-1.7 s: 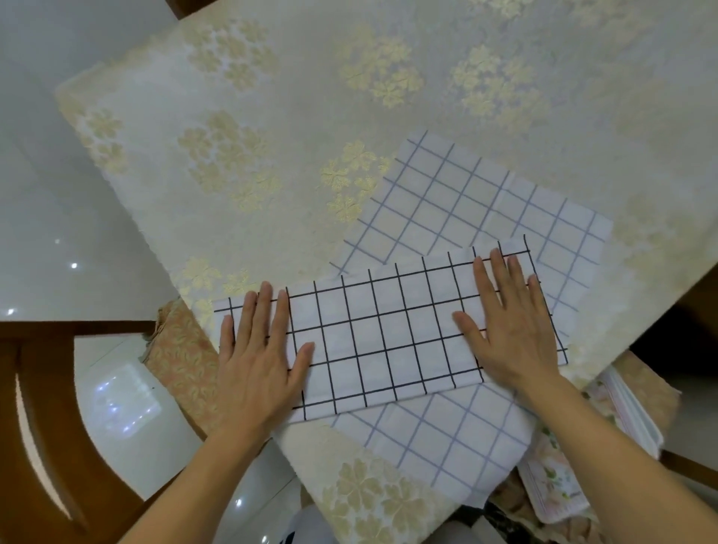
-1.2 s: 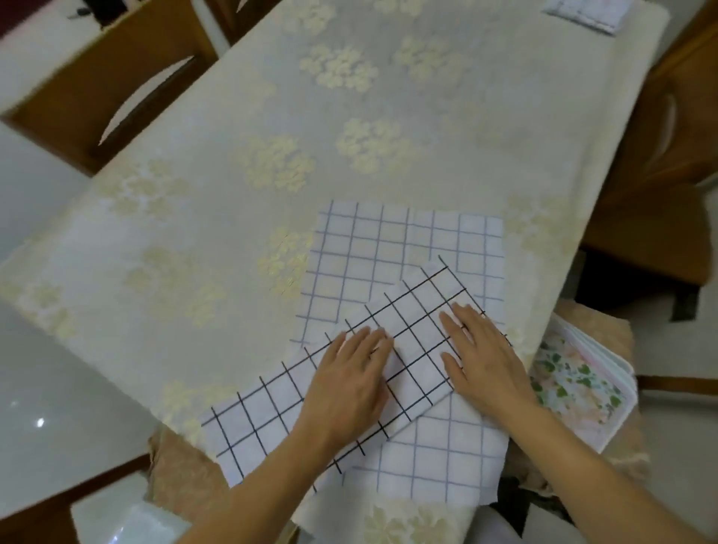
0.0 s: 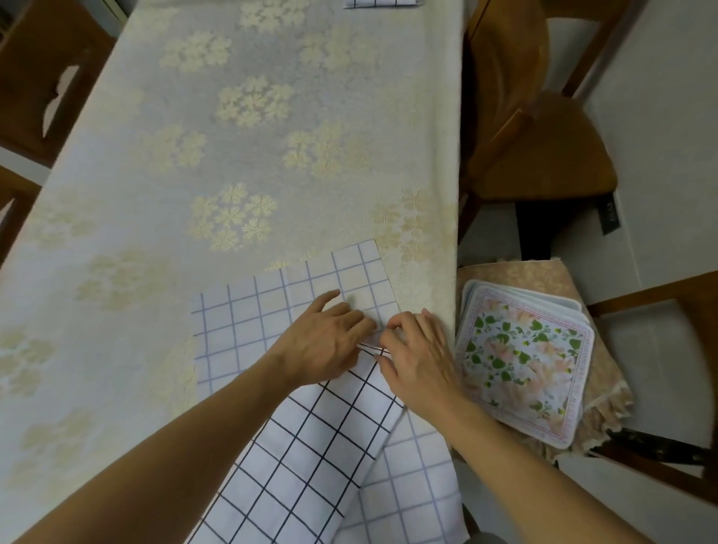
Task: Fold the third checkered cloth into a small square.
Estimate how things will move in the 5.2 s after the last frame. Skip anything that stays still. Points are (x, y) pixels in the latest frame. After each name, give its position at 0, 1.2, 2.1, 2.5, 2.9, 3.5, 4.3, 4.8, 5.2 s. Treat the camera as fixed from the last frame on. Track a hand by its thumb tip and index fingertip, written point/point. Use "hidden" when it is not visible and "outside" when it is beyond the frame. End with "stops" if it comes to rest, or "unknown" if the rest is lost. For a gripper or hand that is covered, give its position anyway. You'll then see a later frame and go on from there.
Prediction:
white cloth with black grid lines: (305, 454) (259, 540) outside outside outside outside outside outside outside
left hand: (351, 348)/(365, 330) (267, 445)/(285, 423) outside/(222, 541) outside (264, 495)/(274, 438) (278, 487)/(274, 428) outside/(242, 489) outside/(236, 494) (255, 530)/(255, 473)
right hand: (382, 357)/(384, 344) (319, 477)/(300, 453) outside outside (276, 509)/(297, 442) (291, 517)/(325, 443) outside/(283, 512) outside/(292, 522) outside/(308, 505)

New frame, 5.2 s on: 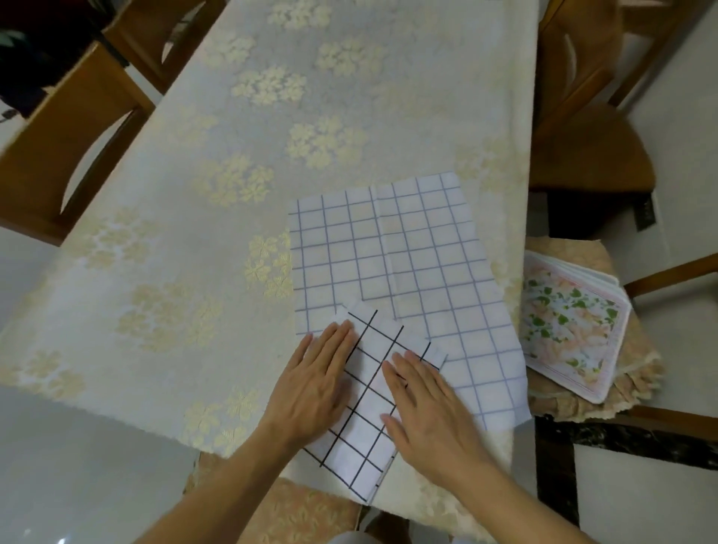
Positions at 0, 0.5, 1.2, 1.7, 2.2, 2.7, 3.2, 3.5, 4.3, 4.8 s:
white cloth with black grid lines: (363, 398) (366, 394) (399, 337) (414, 286) (405, 306) (407, 314) stops
left hand: (348, 377)/(349, 333) (376, 336)/(396, 314) (405, 275)/(408, 273) (387, 246)/(408, 225) (375, 309)/(400, 283) (384, 350)/(410, 320) (363, 359)/(397, 319) (379, 350)/(395, 318) (397, 314)/(394, 273) (395, 314)/(384, 272)
right hand: (385, 412)/(392, 368) (418, 352)/(421, 334) (435, 278)/(439, 279) (441, 226)/(430, 229) (440, 325)/(424, 292) (459, 347)/(438, 314) (430, 355)/(433, 321) (423, 358)/(432, 321) (406, 323)/(433, 281) (416, 323)/(446, 282)

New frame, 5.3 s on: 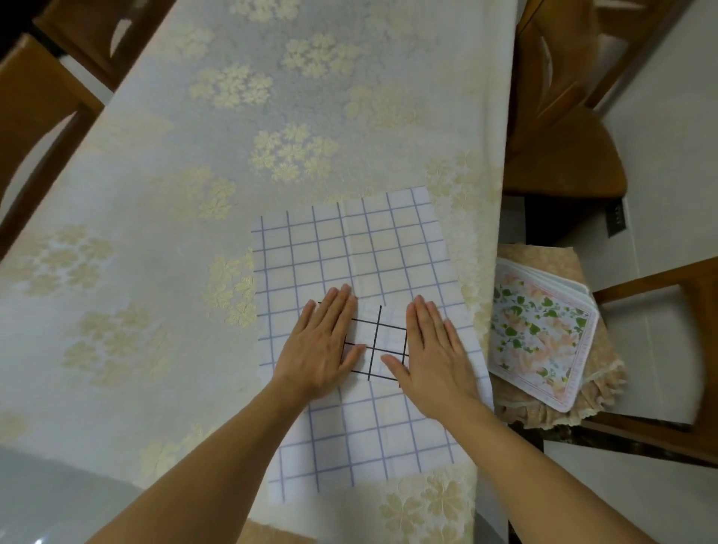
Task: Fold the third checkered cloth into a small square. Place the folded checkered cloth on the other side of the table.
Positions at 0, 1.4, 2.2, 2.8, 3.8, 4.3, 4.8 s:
white cloth with black grid lines: (372, 343) (377, 340) (401, 416) (431, 450) outside outside hidden
left hand: (361, 341)/(349, 295) (327, 325)/(321, 332) (320, 389)/(327, 431) (344, 439)/(363, 481) outside unknown
right hand: (388, 350)/(418, 308) (424, 329)/(435, 342) (478, 371)/(475, 406) (503, 396)/(497, 416) outside outside outside

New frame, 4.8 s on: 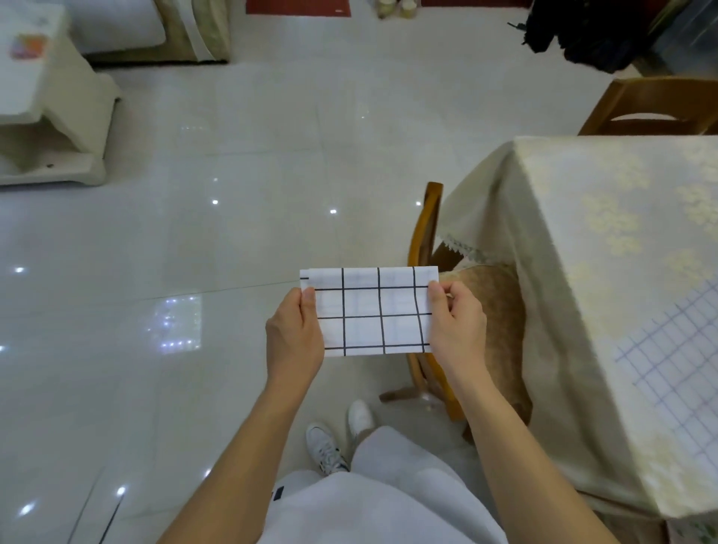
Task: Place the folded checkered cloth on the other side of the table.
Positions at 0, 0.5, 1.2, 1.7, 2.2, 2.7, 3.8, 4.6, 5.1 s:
white cloth with black grid lines: (370, 311) (309, 192) (385, 76) (430, 6) outside outside outside outside outside
left hand: (305, 287)/(307, 320) (258, 171)/(255, 194) (354, 50)/(352, 67) outside outside outside outside outside outside
right hand: (437, 283)/(426, 299) (364, 174)/(357, 191) (432, 78)/(423, 84) (469, 14)/(459, 22) (527, 0)/(517, 6) outside outside outside outside

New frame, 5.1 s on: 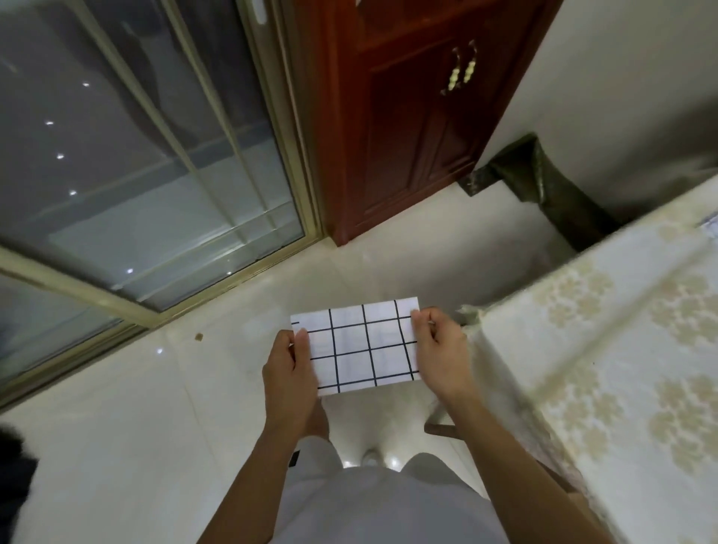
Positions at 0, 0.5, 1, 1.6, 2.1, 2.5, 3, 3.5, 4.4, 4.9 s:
white cloth with black grid lines: (359, 345) (363, 190) (438, 141) (617, 98) outside outside outside outside outside outside
left hand: (301, 332)/(306, 357) (327, 163)/(328, 179) (415, 112)/(408, 117) (598, 72)/(588, 75) outside outside outside outside outside outside
right hand: (419, 312)/(412, 332) (421, 193)/(409, 208) (486, 163)/(471, 172) (660, 124)/(643, 128) outside outside outside outside (710, 218)/outside outside

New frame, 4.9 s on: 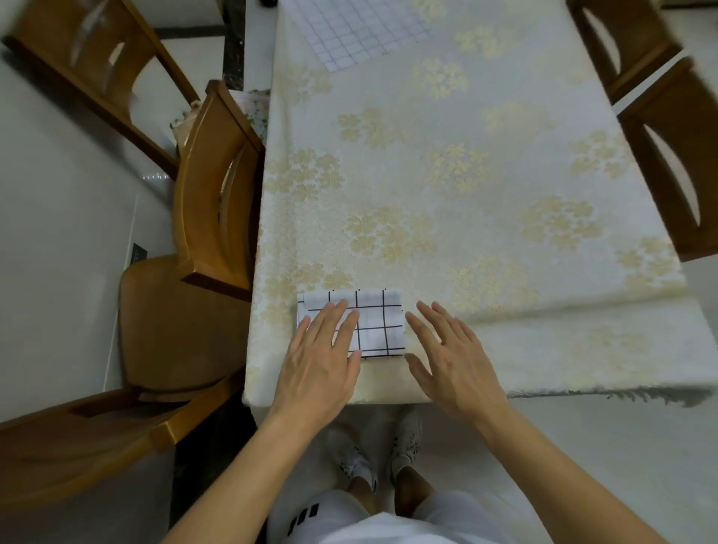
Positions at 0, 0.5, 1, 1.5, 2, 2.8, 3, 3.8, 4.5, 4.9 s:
left hand: (355, 350)/(351, 313) (401, 308)/(390, 266) (525, 353)/(509, 313) outside outside outside outside outside outside outside
right hand: (410, 352)/(413, 317) (463, 307)/(481, 258) (582, 383)/(602, 343) outside outside outside outside outside outside outside

